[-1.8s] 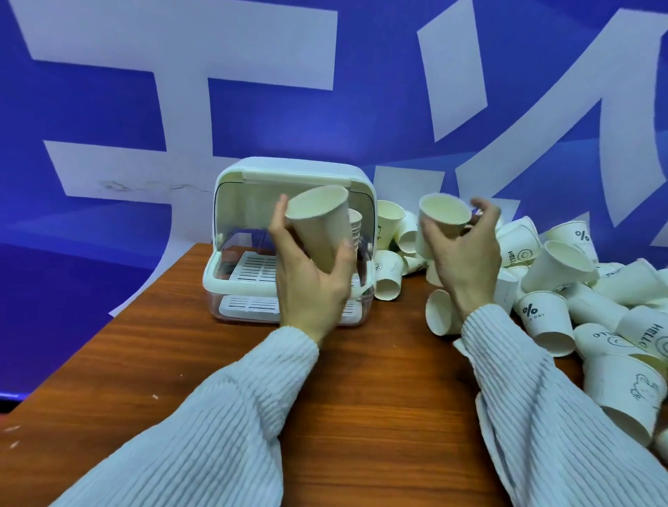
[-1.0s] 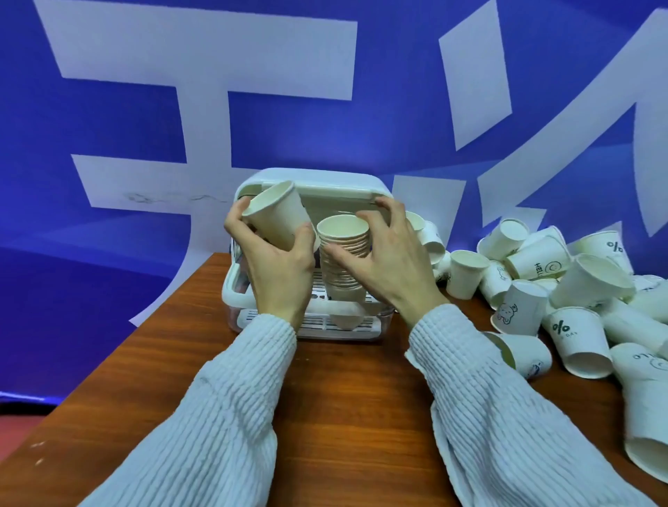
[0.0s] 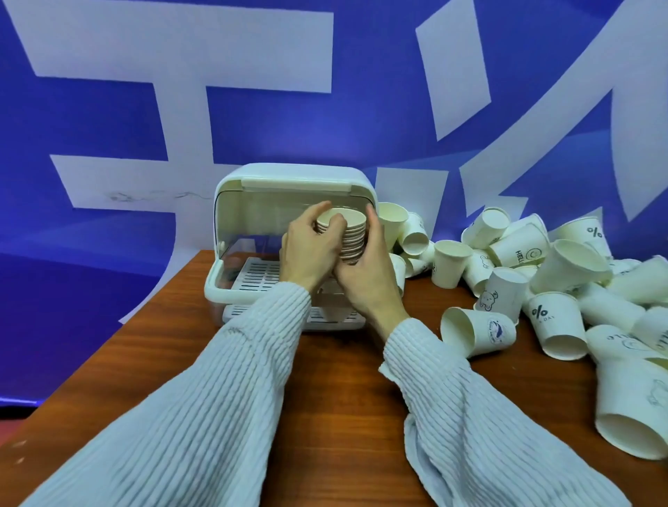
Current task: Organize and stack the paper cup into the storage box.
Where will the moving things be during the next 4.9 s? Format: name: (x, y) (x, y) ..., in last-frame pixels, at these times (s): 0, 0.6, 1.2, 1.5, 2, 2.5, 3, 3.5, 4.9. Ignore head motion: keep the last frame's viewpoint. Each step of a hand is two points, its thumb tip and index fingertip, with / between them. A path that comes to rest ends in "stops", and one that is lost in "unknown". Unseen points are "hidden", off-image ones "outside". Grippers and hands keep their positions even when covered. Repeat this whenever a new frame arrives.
paper cup with blue logo: (478, 331) (464, 336) (380, 308) (381, 301) (267, 219) (241, 208) (326, 169) (335, 212) hidden
paper cup with blue logo: (397, 272) (397, 272) (394, 267) (408, 271) (368, 173) (326, 217) hidden hidden hidden
tall stack of paper cups: (344, 254) (334, 254) (334, 254) (334, 254) (334, 254) (325, 261) (336, 245) (337, 245) (343, 231)
left hand: (341, 215)/(331, 202) (423, 322)/(417, 276) (400, 300)/(361, 254) (404, 295)/(365, 253) (285, 188)/(254, 189) (271, 177)/(238, 180) (355, 160)/(329, 135) (357, 238)/(315, 186) (359, 237)/(328, 202)
right hand: (319, 253)/(366, 205) (451, 312)/(453, 309) (389, 261)/(412, 263) (394, 269)/(413, 261) (370, 176)/(399, 162) (313, 237)/(333, 229) (312, 245)/(359, 204) (328, 254)/(369, 204) (362, 277)/(376, 249)

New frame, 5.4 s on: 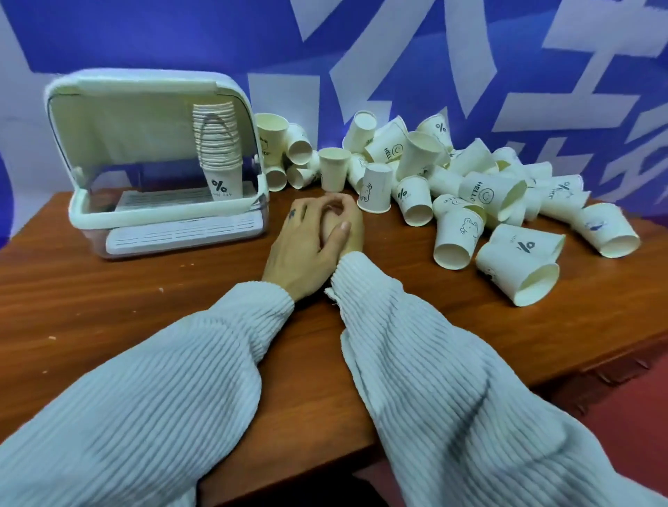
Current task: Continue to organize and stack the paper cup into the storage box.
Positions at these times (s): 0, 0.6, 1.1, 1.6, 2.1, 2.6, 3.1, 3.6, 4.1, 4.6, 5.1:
paper cup with elephant drawing: (458, 236) (447, 232) (387, 254) (373, 264) (315, 195) (126, 169) (131, 130) (240, 174) (231, 178) stops
white paper cup: (517, 274) (517, 274) (517, 274) (485, 257) (391, 213) (224, 166) (226, 194) hidden hidden hidden hidden
large paper cup with face drawing: (271, 138) (271, 138) (271, 138) (271, 138) (271, 138) (271, 138) (271, 138) (271, 138) (272, 134) (282, 165) (287, 196)

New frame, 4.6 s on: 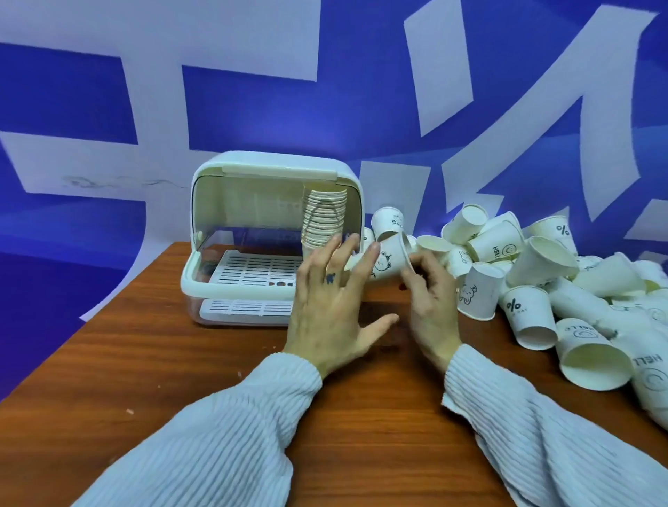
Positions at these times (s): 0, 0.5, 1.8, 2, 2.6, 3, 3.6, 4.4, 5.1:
large paper cup with face drawing: (385, 258) (389, 297) (276, 230) (260, 229) (287, 205) (328, 253) (321, 260) hidden hidden
printed white paper cup: hidden hidden (371, 220) (341, 225) (329, 263) hidden hidden hidden hidden
white paper cup: (387, 223) (387, 223) (387, 223) (387, 223) (387, 223) (387, 223) (367, 242) (359, 272) (310, 233)
small paper cup with round logo: (432, 249) (432, 249) (432, 249) (432, 249) (432, 249) (432, 249) (432, 249) (432, 249) (414, 216)
left hand: (390, 309)/(368, 242) (384, 324)/(384, 250) (303, 229)/(240, 197) (279, 224)/(223, 200) (311, 211)/(257, 199) (340, 257)/(313, 224) (339, 283)/(318, 236) (374, 258)/(321, 208) (315, 210)/(283, 194)
right hand: (405, 270)/(399, 277) (443, 270)/(449, 247) (357, 235)/(392, 199) (327, 244)/(348, 212) (309, 273)/(346, 236) (327, 283)/(335, 244) (351, 271)/(357, 245) (396, 272)/(378, 270) (434, 229)/(429, 220)

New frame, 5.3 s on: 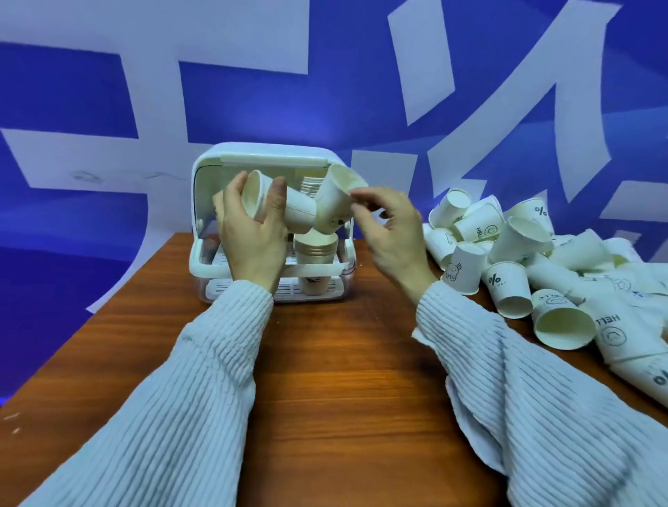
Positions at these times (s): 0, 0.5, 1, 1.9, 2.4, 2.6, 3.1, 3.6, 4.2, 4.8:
white paper cup: (280, 203) (271, 202) (329, 239) (319, 235) (319, 235) (319, 235) (319, 235) (319, 235) hidden hidden
small paper cup with round logo: (338, 198) (315, 239) hidden hidden hidden hidden hidden hidden hidden hidden
paper cup with elephant drawing: (464, 268) (464, 268) (464, 268) (416, 262) (410, 300) (402, 297) (400, 299) (269, 181) (266, 200) (323, 223)
paper cup with percent sign: (508, 290) (508, 290) (508, 290) (508, 290) (511, 276) (487, 275) (460, 280) (376, 196) (317, 233) hidden
left hand: (279, 177)/(249, 172) (273, 179)/(243, 167) (343, 232)/(334, 219) (413, 310)/(382, 242) (421, 321)/(395, 254) (416, 315)/(388, 251) (418, 320)/(392, 251) (293, 179)/(227, 152) (280, 189)/(234, 170) (334, 230)/(327, 218)
right hand: (355, 205)/(349, 195) (313, 259)/(317, 226) (348, 249)/(357, 226) (447, 251)/(449, 249) (476, 294)/(494, 270) (477, 282)/(493, 261) (452, 286)/(477, 262) (365, 220)/(409, 173) (296, 252)/(320, 226) (312, 257)/(341, 211)

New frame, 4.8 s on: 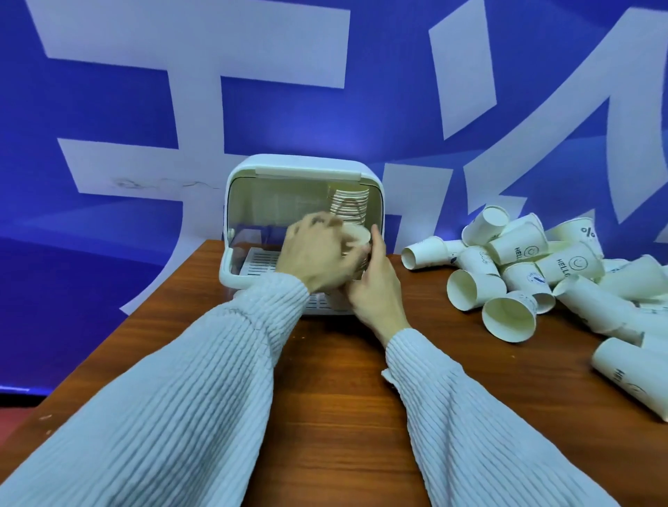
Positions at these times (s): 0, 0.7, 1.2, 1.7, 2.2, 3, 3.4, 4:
HELLO smiley paper cup: (510, 316) (502, 321) (422, 311) (421, 304) (278, 206) (316, 190) (348, 238) (347, 235)
printed white paper cup: (475, 290) (475, 290) (474, 297) (476, 290) (371, 205) (349, 242) hidden hidden
left hand: (365, 245)/(357, 232) (434, 350)/(440, 298) (415, 344)/(405, 264) (432, 323)/(404, 259) (307, 205)/(265, 193) (341, 196)/(290, 166) (356, 227)/(333, 218) (386, 286)/(376, 236)
right hand: (341, 271)/(372, 225) (505, 305)/(499, 293) (470, 261)/(456, 266) (497, 282)/(497, 278) (402, 206)/(404, 196) (399, 255)/(401, 245) (399, 256)/(395, 252) (404, 254)/(408, 253)

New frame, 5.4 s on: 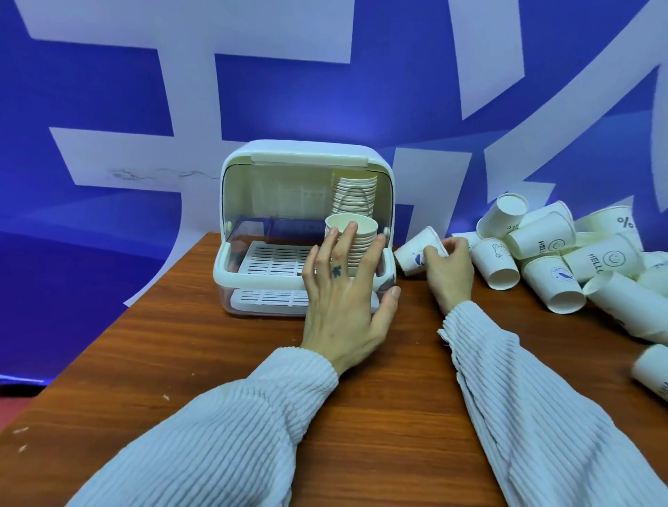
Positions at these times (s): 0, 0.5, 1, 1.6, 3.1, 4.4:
paper cup with blue logo: (420, 252) (425, 305) (419, 309) (395, 291) (355, 215) (347, 224)
printed white paper cup: (495, 262) (495, 262) (492, 254) (433, 269) hidden hidden
white paper cup: hidden hidden hidden (516, 261) (516, 261) (405, 298)
white paper cup: hidden hidden hidden (471, 253) (471, 253) (411, 261)
left hand: (391, 287)/(378, 236) (432, 334)/(430, 265) (415, 329)/(421, 263) (401, 306)/(379, 244) (357, 201)/(345, 207) (425, 325)/(397, 241)
right hand: (430, 250)/(439, 244) (448, 284)/(451, 309) (469, 276)/(490, 254) (418, 276)/(448, 242) (329, 248)/(376, 200) (399, 269)/(423, 242)

